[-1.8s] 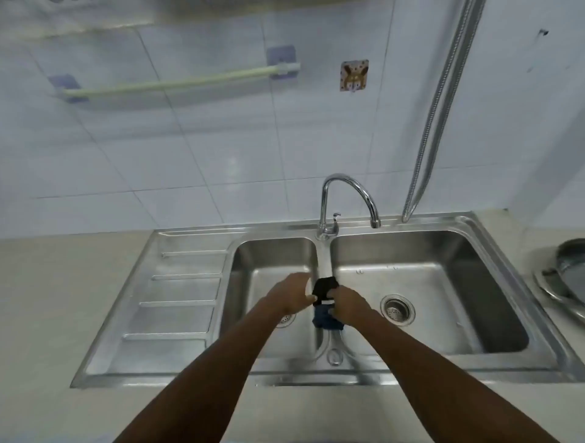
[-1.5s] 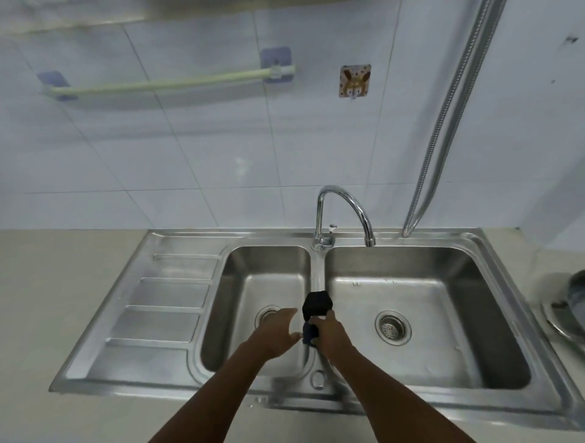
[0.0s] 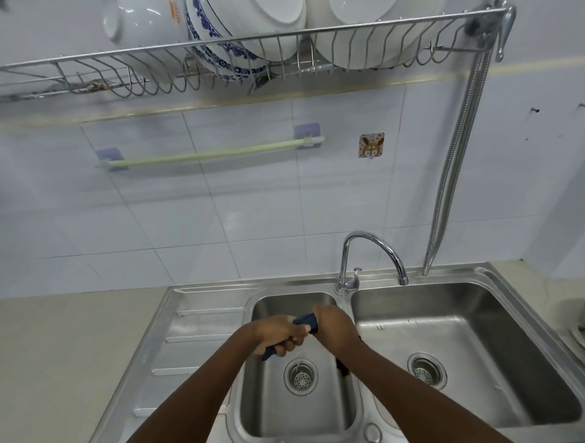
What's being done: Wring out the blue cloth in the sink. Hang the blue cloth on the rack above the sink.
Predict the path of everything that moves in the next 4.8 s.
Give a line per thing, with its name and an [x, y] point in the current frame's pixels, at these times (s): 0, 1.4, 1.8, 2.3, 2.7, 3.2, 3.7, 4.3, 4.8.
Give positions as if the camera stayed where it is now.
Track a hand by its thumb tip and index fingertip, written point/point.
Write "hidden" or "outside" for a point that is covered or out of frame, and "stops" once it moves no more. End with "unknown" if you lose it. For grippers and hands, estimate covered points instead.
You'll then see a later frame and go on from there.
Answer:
blue cloth: [303, 324] [306, 325] [311, 326] [310, 323] [302, 322] [306, 328] [316, 337] [327, 349] [309, 350]
left hand: [308, 331]/[303, 336] [292, 324]/[292, 323] [303, 328]/[297, 333] [299, 328]/[301, 334] [289, 320]/[291, 315] [302, 331]/[299, 327] [294, 328]/[299, 350] [305, 308]/[310, 316] [268, 350]/[262, 349]
right hand: [312, 326]/[310, 324] [315, 324]/[322, 327] [309, 328]/[317, 319] [313, 324]/[322, 321] [307, 337]/[317, 338] [302, 339]/[313, 336] [321, 311]/[319, 315] [319, 296]/[321, 309] [363, 301]/[343, 304]

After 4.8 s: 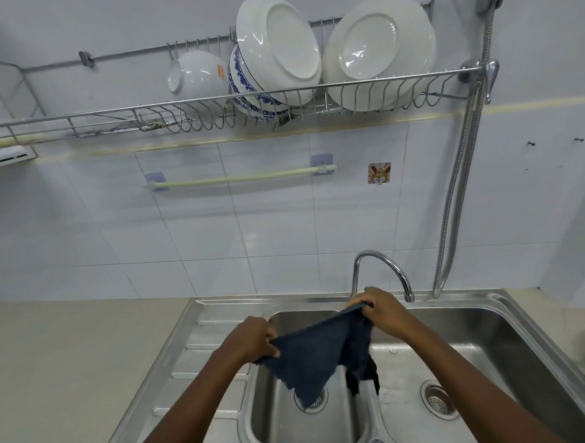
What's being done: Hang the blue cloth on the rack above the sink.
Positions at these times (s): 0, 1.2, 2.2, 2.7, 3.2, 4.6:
blue cloth: [317, 353] [309, 350] [240, 196] [234, 202] [217, 202] [205, 199]
black cloth: [366, 374] [366, 374] [209, 178] [211, 176] [190, 205] [203, 231]
left hand: [279, 351]/[274, 350] [258, 337]/[263, 344] [197, 183]/[208, 176] [190, 176]/[186, 170] [173, 185]/[174, 183] [223, 214]/[223, 207]
right hand: [368, 311]/[350, 312] [355, 314]/[351, 320] [268, 164]/[262, 163] [271, 169]/[275, 164] [242, 180]/[244, 182] [247, 207]/[245, 192]

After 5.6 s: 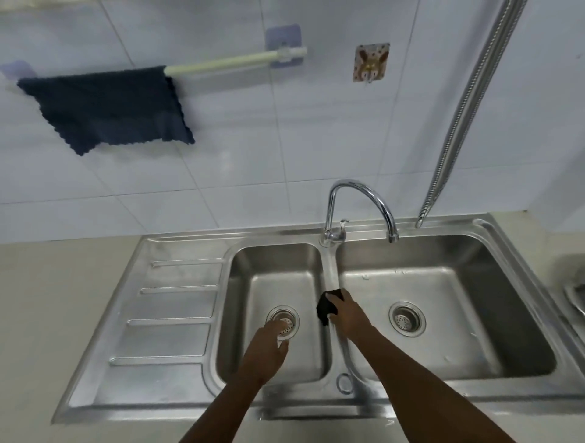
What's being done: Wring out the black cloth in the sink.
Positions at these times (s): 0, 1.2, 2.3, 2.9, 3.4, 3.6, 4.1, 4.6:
left hand: [286, 343]/[287, 326] [316, 313]/[318, 301] [279, 291]/[279, 286] [282, 299]/[278, 305] [272, 283]/[274, 277] [279, 292]/[278, 286] [275, 296]/[268, 295] [263, 285]/[264, 277]
right hand: [331, 316]/[329, 296] [340, 289]/[332, 277] [295, 304]/[302, 305] [303, 281]/[298, 271] [294, 306]/[299, 305] [299, 290]/[301, 275] [297, 285]/[296, 277] [283, 315]/[288, 308]

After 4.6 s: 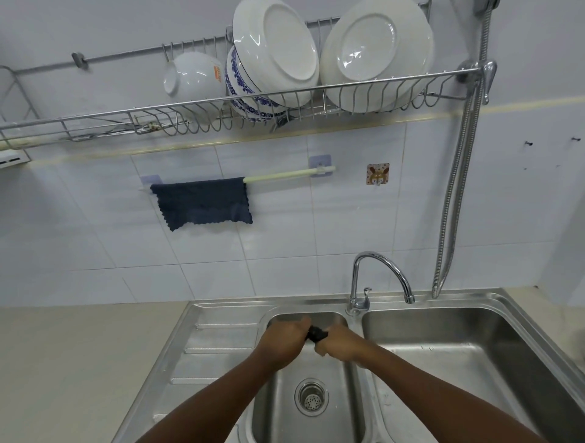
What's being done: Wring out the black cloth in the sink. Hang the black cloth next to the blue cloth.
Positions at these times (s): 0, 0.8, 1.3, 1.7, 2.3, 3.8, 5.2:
left hand: [304, 332]/[305, 326] [307, 321]/[304, 332] [323, 303]/[312, 318] [318, 328]/[315, 311] [264, 285]/[269, 289] [235, 326]/[241, 325] [232, 170]/[228, 169]
right hand: [322, 357]/[326, 350] [333, 341]/[329, 331] [316, 335]/[323, 334] [330, 316]/[322, 316] [359, 314]/[370, 310] [345, 304]/[348, 306] [293, 171]/[299, 159]

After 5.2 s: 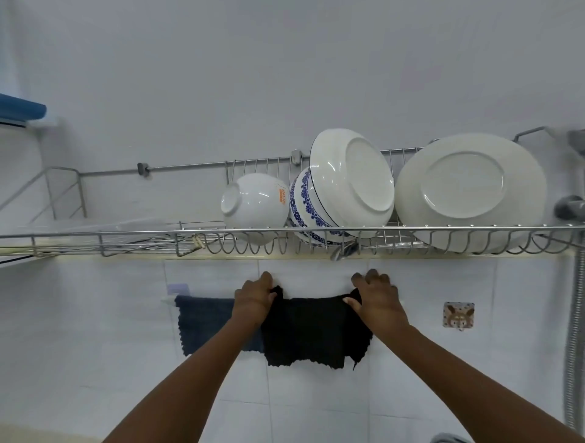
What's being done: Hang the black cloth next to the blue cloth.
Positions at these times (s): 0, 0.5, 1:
left hand: [274, 290]/[269, 287] [272, 301]/[273, 299] [267, 305]/[267, 300]
right hand: [349, 301]/[356, 285] [360, 297]/[363, 300] [374, 302]/[378, 308]

